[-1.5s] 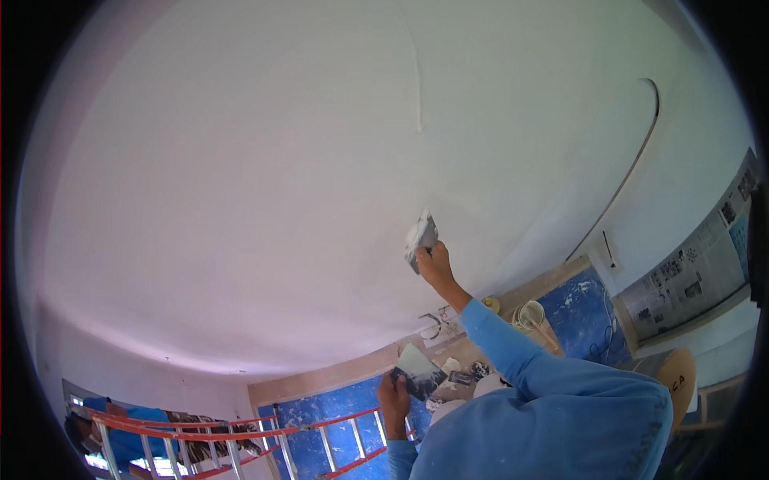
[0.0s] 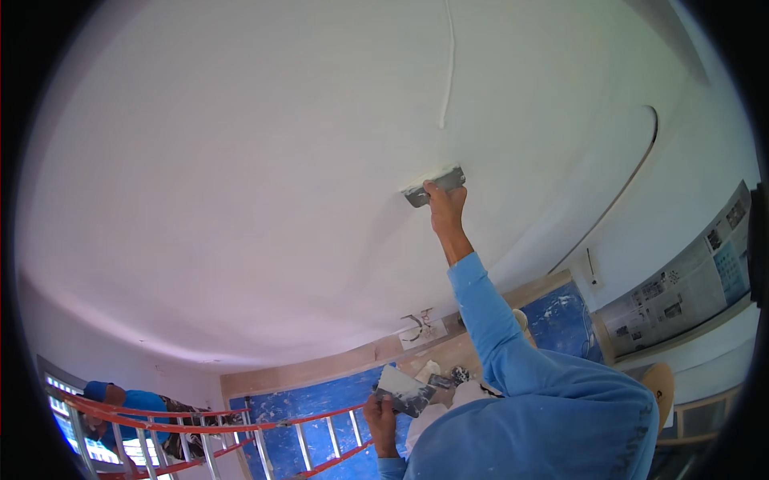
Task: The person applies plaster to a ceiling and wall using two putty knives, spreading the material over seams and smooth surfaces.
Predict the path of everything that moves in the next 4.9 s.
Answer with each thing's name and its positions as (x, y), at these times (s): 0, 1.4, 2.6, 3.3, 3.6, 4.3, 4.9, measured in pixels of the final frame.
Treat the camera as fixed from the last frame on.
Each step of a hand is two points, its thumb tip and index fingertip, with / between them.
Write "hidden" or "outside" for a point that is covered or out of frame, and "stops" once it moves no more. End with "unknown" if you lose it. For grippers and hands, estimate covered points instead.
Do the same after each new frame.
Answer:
gray metal putty knife: (434, 187) outside (411, 342) (409, 328) (408, 316) (368, 221) (408, 237)
plaster-loaded metal putty knife: (402, 391) (409, 381) (394, 353) (373, 347) (384, 347) (400, 410) (399, 408)
left hand: (387, 398)/(391, 394) (391, 385)/(394, 382) (374, 368)/(371, 355) (364, 370)/(359, 355) (377, 382)/(382, 365) (381, 416)/(385, 416) (379, 413)/(384, 413)
right hand: (427, 181)/(428, 179) outside (435, 346)/(393, 341) (414, 328)/(401, 322) (404, 329)/(392, 314) (356, 245)/(377, 222) (400, 235)/(404, 228)

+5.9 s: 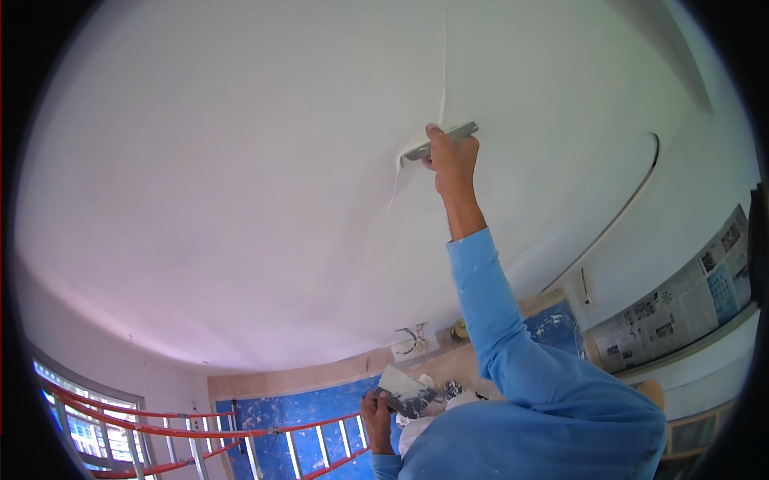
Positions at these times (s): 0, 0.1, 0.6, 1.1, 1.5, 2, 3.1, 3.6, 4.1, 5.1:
gray metal putty knife: (437, 143) (433, 125) (431, 51) outside outside (366, 345) (393, 278) (387, 244) (390, 136) outside
plaster-loaded metal putty knife: (405, 392) (406, 394) (407, 388) (408, 385) (411, 384) (366, 367) (375, 401) (385, 419) (387, 412) (384, 403)
left hand: (383, 394)/(389, 396) (384, 392)/(389, 394) (386, 387)/(391, 387) (386, 385)/(392, 386) (385, 386)/(391, 384) (352, 382)/(352, 369) (355, 410)/(352, 401) (361, 425)/(358, 415) (362, 420)/(362, 410) (362, 414)/(361, 403)
right hand: (429, 130)/(429, 136) (429, 105)/(428, 115) (433, 16)/(434, 34) outside outside (382, 341)/(339, 349) (387, 282)/(386, 278) (374, 242)/(379, 238) (364, 114)/(376, 120) unknown

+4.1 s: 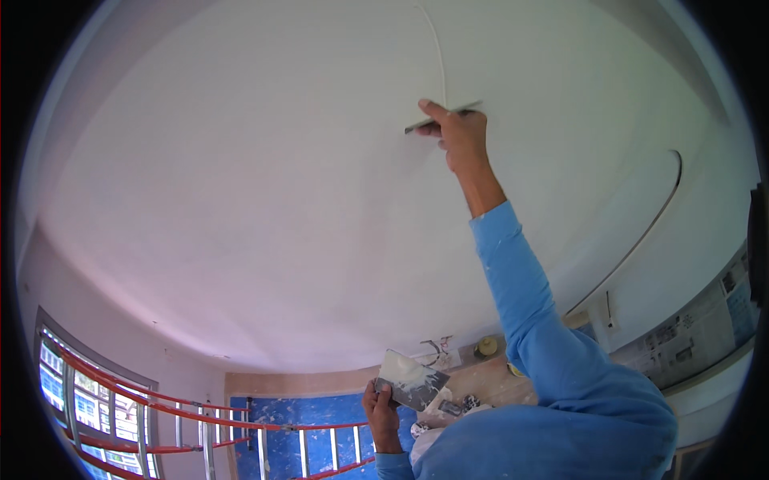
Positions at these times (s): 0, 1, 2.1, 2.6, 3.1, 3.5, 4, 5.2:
gray metal putty knife: (440, 119) outside (422, 299) outside (396, 51) (419, 192) (416, 260) (520, 374)
plaster-loaded metal putty knife: (412, 380) (411, 370) (403, 335) (433, 371) (436, 371) (433, 371) (432, 376) (430, 355)
left hand: (387, 386)/(387, 377) (388, 379)/(388, 369) (368, 347)/(362, 325) (402, 375)/(402, 360) (404, 373)/(406, 358) (402, 373)/(405, 359) (404, 379)/(403, 368) (406, 355)/(410, 342)
right hand: (423, 100)/(430, 108) outside (445, 297)/(403, 292) outside (416, 72)/(409, 48) (430, 215)/(422, 180) (425, 274)/(420, 250) (524, 379)/(526, 367)

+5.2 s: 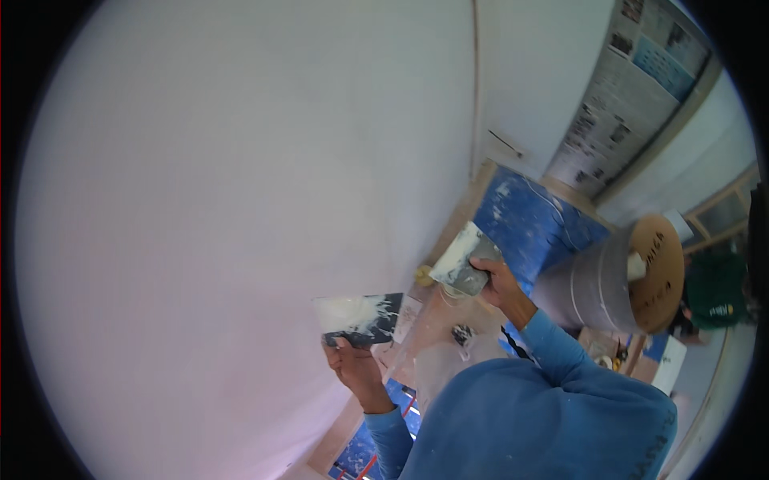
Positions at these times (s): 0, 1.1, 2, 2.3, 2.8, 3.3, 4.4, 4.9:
gray metal putty knife: (466, 259) (410, 253) (388, 219) (397, 227) (428, 261) (439, 319) (464, 333) (477, 252)
plaster-loaded metal putty knife: (359, 319) (380, 266) (376, 280) (389, 261) (388, 311) (397, 370) (395, 370) (420, 348)
wooden stirring stick: hidden hidden hidden hidden hidden hidden (469, 299) (486, 236)
left hand: (338, 339)/(332, 324) (361, 299)/(368, 262) (356, 299)/(354, 285) (374, 270)/(365, 258) (367, 318)/(363, 307) (370, 390)/(369, 374) (361, 369)/(366, 362) (384, 351)/(387, 346)
right hand: (473, 260)/(466, 247) (410, 252)/(397, 236) (409, 237)/(382, 213) (428, 242)/(384, 222) (443, 250)/(427, 248) (444, 322)/(437, 317) (469, 330)/(471, 333) (479, 248)/(483, 253)

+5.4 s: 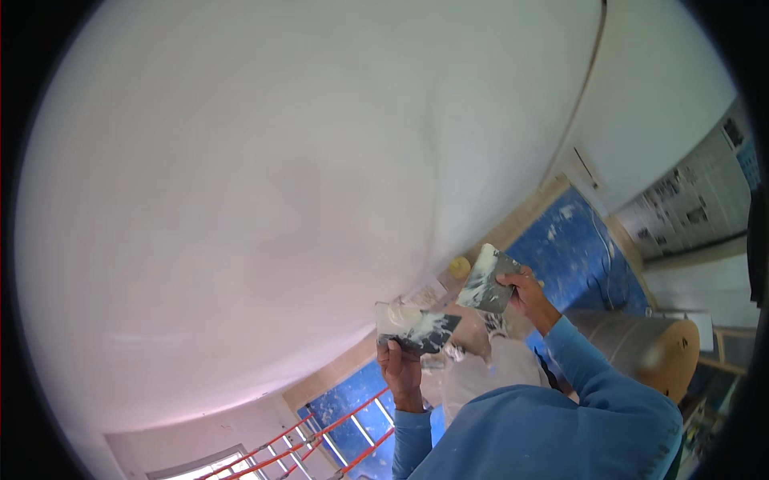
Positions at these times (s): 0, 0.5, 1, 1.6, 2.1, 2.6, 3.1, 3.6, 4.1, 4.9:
gray metal putty knife: (489, 280) (469, 275) (430, 284) outside hidden hidden hidden hidden outside hidden
plaster-loaded metal putty knife: (415, 328) (363, 309) (422, 327) hidden hidden hidden hidden (422, 331) (414, 333) (433, 319)
left hand: (391, 344)/(391, 327) (349, 341)/(342, 321) (406, 335)/(398, 319) (416, 329)/(413, 317) (418, 331)/(419, 321) (418, 329)/(423, 321) (419, 343)/(426, 337) (407, 346)/(415, 344) (398, 351)/(405, 351) (414, 343)/(417, 332)
right hand: (502, 281)/(496, 267) (483, 261)/(469, 249) (443, 284)/(423, 269) (581, 5)/(581, 4) unknown

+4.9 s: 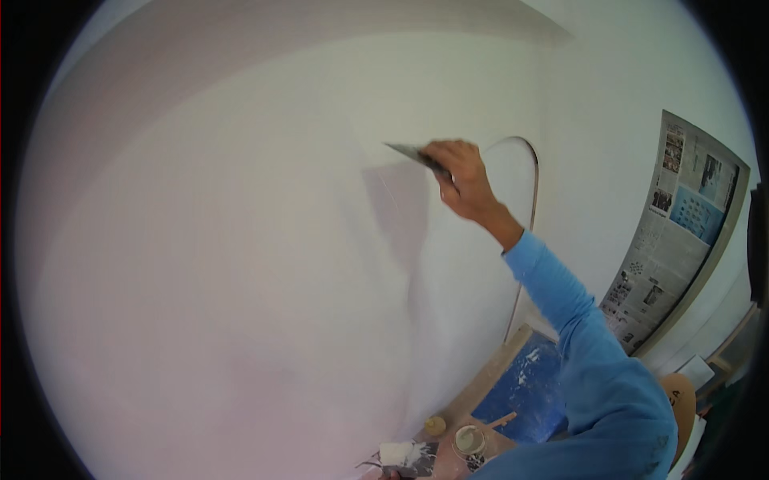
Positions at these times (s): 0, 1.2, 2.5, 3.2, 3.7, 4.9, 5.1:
gray metal putty knife: (417, 156) (293, 31) (398, 276) (395, 345) (406, 377) (379, 76) (293, 65)
plaster-loaded metal putty knife: (407, 457) (399, 465) (392, 457) (389, 406) (388, 414) (390, 460) hidden
left hand: (393, 474)/(395, 467) (388, 479)/(388, 473) (378, 471)/(378, 467) (372, 421)/(372, 404) (367, 423)/(361, 405) (387, 467)/(391, 465) (383, 469)/(387, 467)
right hand: (442, 172)/(425, 153) (338, 38)/(311, 24) (401, 288)/(396, 263) (419, 353)/(389, 345) (433, 383)/(395, 377) (384, 94)/(373, 77) (332, 72)/(301, 51)

